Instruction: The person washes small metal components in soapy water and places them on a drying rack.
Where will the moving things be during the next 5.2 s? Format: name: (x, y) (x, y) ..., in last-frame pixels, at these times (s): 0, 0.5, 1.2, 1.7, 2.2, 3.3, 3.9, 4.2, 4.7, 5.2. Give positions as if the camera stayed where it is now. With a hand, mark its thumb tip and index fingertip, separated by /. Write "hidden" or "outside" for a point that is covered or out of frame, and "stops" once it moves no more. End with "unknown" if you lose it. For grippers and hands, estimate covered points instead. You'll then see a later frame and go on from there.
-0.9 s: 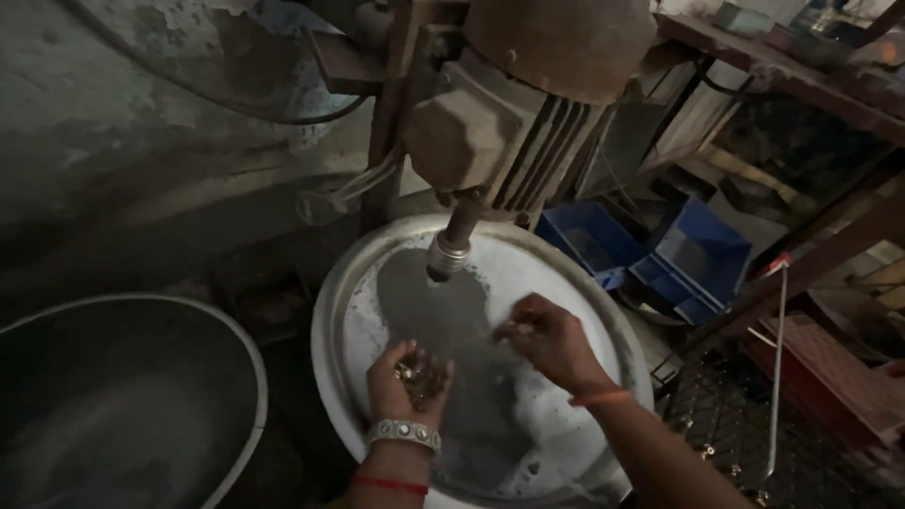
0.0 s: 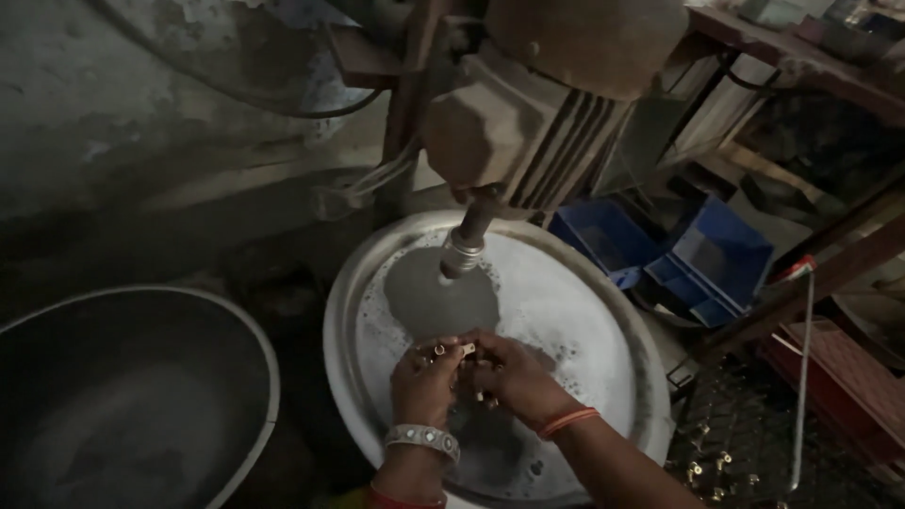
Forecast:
handful of small brass components: (436, 356) (418, 373) (423, 372) (425, 368) (433, 373) (434, 375) (425, 374) (434, 370) (434, 355) (489, 362)
small brass component: (481, 387) hidden hidden (479, 341) hidden hidden hidden hidden hidden hidden
left hand: (460, 341)/(450, 344) (395, 345)/(415, 355) (403, 344)/(416, 336) (404, 350)/(405, 337) (412, 347)/(409, 337) (411, 345)/(416, 348) (408, 355)/(414, 349) (414, 349)/(414, 341) (438, 345)/(431, 327) (464, 346)/(461, 323)
right hand: (472, 369)/(453, 349) (447, 317)/(438, 319) (446, 301)/(452, 280) (454, 316)/(451, 323) (448, 351)/(446, 346) (459, 314)/(460, 309) (460, 299)/(458, 289) (456, 302)/(452, 296) (465, 315)/(457, 313) (482, 334)/(474, 331)

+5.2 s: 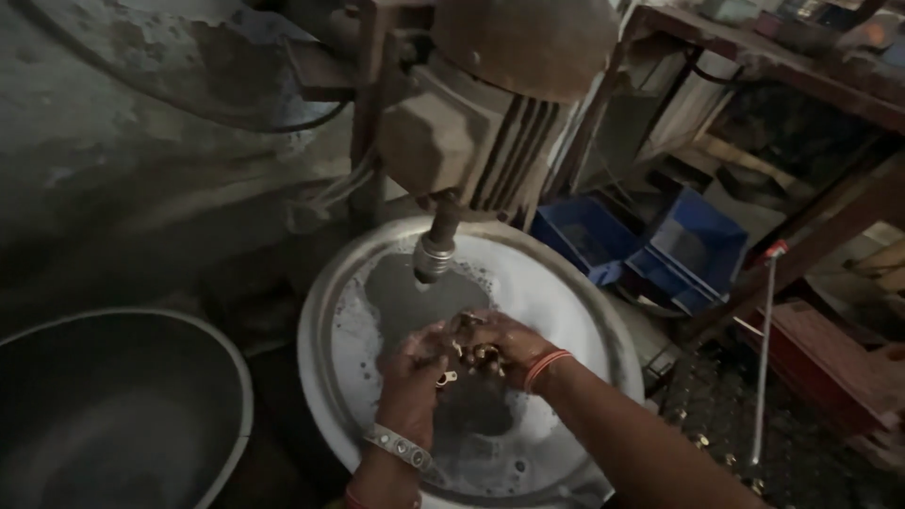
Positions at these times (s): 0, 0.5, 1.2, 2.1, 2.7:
handful of small brass components: (467, 359) (551, 336) (447, 337) (439, 301) (442, 297)
left hand: (441, 345)/(439, 324) (472, 361)/(466, 350) (413, 344)/(411, 327) (410, 361)/(374, 356) (417, 357)/(395, 344)
right hand: (457, 332)/(450, 330) (530, 346)/(532, 337) (436, 347)/(429, 343) (441, 303)/(442, 296) (437, 314)/(442, 307)

